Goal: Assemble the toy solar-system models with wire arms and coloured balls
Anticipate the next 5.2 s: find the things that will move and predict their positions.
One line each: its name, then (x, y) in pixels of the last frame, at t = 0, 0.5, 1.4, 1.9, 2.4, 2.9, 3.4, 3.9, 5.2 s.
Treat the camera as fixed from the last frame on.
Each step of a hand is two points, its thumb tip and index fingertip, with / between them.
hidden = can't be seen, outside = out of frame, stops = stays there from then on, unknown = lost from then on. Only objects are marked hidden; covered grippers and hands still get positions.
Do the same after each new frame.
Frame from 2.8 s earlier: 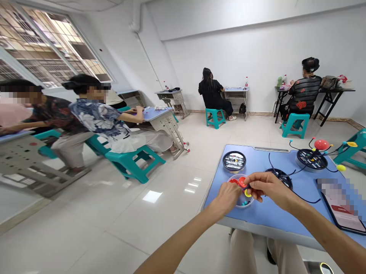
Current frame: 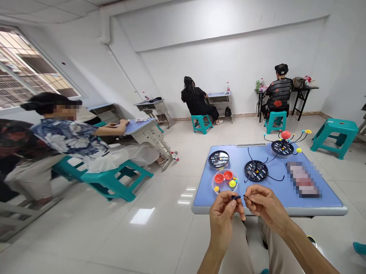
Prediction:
small black arm connector: (236, 198) (237, 197) (242, 200) (240, 203) (240, 203) (242, 200) (243, 198) (243, 197) (252, 195)
short bent black wire arm: (246, 196) (251, 192) (251, 194) (252, 195) (253, 196) (254, 193) (251, 197) (251, 196) (259, 194)
left hand: (236, 200)/(236, 197) (235, 199)/(237, 196) (243, 203)/(241, 200) (240, 205)/(239, 202) (238, 202)/(239, 200) (240, 203)/(240, 199) (241, 201)/(241, 197) (241, 200)/(241, 196) (249, 197)/(249, 193)
right hand: (248, 196)/(247, 196) (253, 193)/(248, 194) (251, 196)/(247, 198) (252, 197)/(248, 199) (257, 201)/(252, 197) (254, 195)/(251, 195) (253, 196)/(252, 196) (253, 196)/(252, 197) (260, 193)/(258, 195)

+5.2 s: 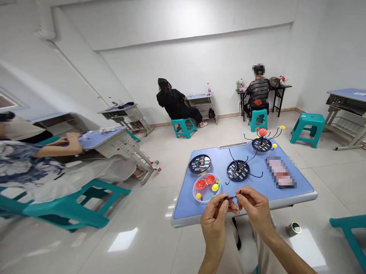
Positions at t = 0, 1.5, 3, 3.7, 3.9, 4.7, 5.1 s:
small black arm connector: (230, 198) (237, 182) (235, 162) hidden hidden hidden hidden
short bent black wire arm: (237, 196) (240, 183) (238, 161) hidden hidden hidden hidden
left hand: (227, 201)/(227, 196) (235, 184)/(237, 179) (237, 164)/(237, 165) (221, 165)/(222, 165) (201, 185)/(201, 191) (191, 197)/(196, 197) (190, 197)/(195, 196)
right hand: (237, 195)/(236, 197) (239, 186)/(239, 186) (237, 161)/(235, 162) (239, 152)/(237, 152) (226, 163)/(226, 167) (204, 195)/(203, 193) (203, 194)/(202, 194)

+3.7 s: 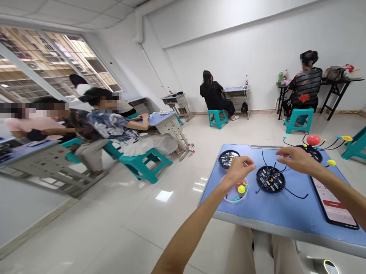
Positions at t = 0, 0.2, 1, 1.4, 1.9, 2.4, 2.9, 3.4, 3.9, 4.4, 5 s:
small black arm connector: hidden hidden hidden hidden hidden hidden (235, 198) (243, 221) (245, 219) (249, 217) (267, 207)
short bent black wire arm: hidden hidden hidden hidden (245, 171) (260, 174) (255, 194) (260, 214) (263, 211) (265, 212) (282, 206)
left hand: (254, 169)/(255, 169) (230, 184)/(229, 190) (218, 191)/(223, 193) (217, 191)/(222, 192) (237, 198)/(241, 203) (237, 193)/(237, 193) (237, 201)/(240, 195) (244, 224)/(240, 218) (245, 224)/(242, 218) (249, 221)/(247, 215) (268, 210)/(264, 206)
right hand: (277, 159)/(275, 157) (263, 170)/(261, 174) (230, 192)/(229, 191) (229, 192)/(228, 191) (249, 175)/(249, 177) (259, 181)/(262, 183) (253, 199)/(252, 199) (260, 218)/(256, 218) (262, 214)/(260, 214) (264, 214)/(263, 215) (285, 207)/(282, 206)

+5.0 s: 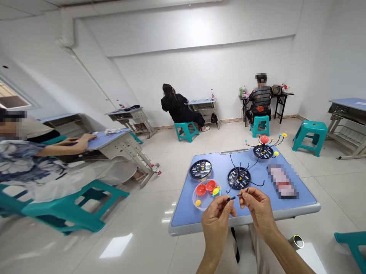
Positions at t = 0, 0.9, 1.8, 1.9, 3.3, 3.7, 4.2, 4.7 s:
small black arm connector: (232, 199) (240, 196) (240, 196) (240, 196) (233, 162) (233, 163) (234, 164) (236, 168)
short bent black wire arm: (242, 193) (251, 191) (248, 193) (248, 193) (234, 157) (232, 157) (236, 161) (238, 166)
left hand: (232, 201)/(230, 199) (240, 200)/(237, 197) (240, 198)/(238, 196) (240, 199)/(238, 196) (235, 161)/(234, 166) (234, 163)/(232, 162) (235, 161)/(235, 162) (237, 163)/(236, 166)
right hand: (243, 193)/(243, 194) (250, 191)/(249, 194) (250, 192)/(249, 194) (250, 192)/(248, 194) (233, 158)/(234, 161) (232, 159)/(230, 161) (236, 163)/(235, 165) (241, 166)/(237, 168)

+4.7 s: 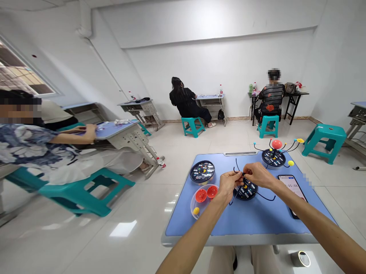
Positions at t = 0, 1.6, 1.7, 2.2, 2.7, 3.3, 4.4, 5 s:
red plastic half-sphere: (201, 196) (201, 196) (201, 196) (201, 196) (198, 201) (189, 201) (189, 217) (186, 228)
red plastic half-sphere: (212, 192) (212, 192) (212, 192) (212, 192) (210, 198) (204, 186) (197, 212) (197, 224)
left hand: (245, 171)/(243, 174) (238, 178)/(234, 178) (223, 179)/(222, 177) (200, 205)/(204, 193) (200, 202)/(204, 203) (190, 194)/(194, 191) (203, 221)/(196, 200) (202, 233)/(197, 208)

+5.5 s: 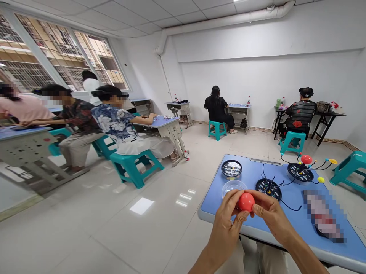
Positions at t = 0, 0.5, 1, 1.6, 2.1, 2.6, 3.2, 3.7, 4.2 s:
red plastic half-sphere: (242, 202) (246, 207) (248, 206) (253, 204) (252, 196) (254, 191) (274, 174) (274, 176) (272, 177)
red plastic half-sphere: (248, 202) (252, 207) (253, 207) (259, 203) (257, 197) (259, 192) (278, 174) (278, 175) (276, 176)
left hand: (247, 209)/(247, 192) (248, 216)/(250, 196) (249, 214)/(251, 194) (261, 212)/(257, 194) (253, 206)/(252, 188) (255, 196)/(255, 184) (261, 180)/(262, 176) (269, 182)/(269, 180) (273, 186)/(272, 181)
right hand: (252, 206)/(244, 193) (254, 215)/(246, 200) (253, 203)/(248, 213) (260, 196)/(254, 207) (255, 202)/(251, 191) (255, 195)/(253, 193) (273, 173)/(273, 173) (273, 172)/(275, 173) (271, 175)/(274, 176)

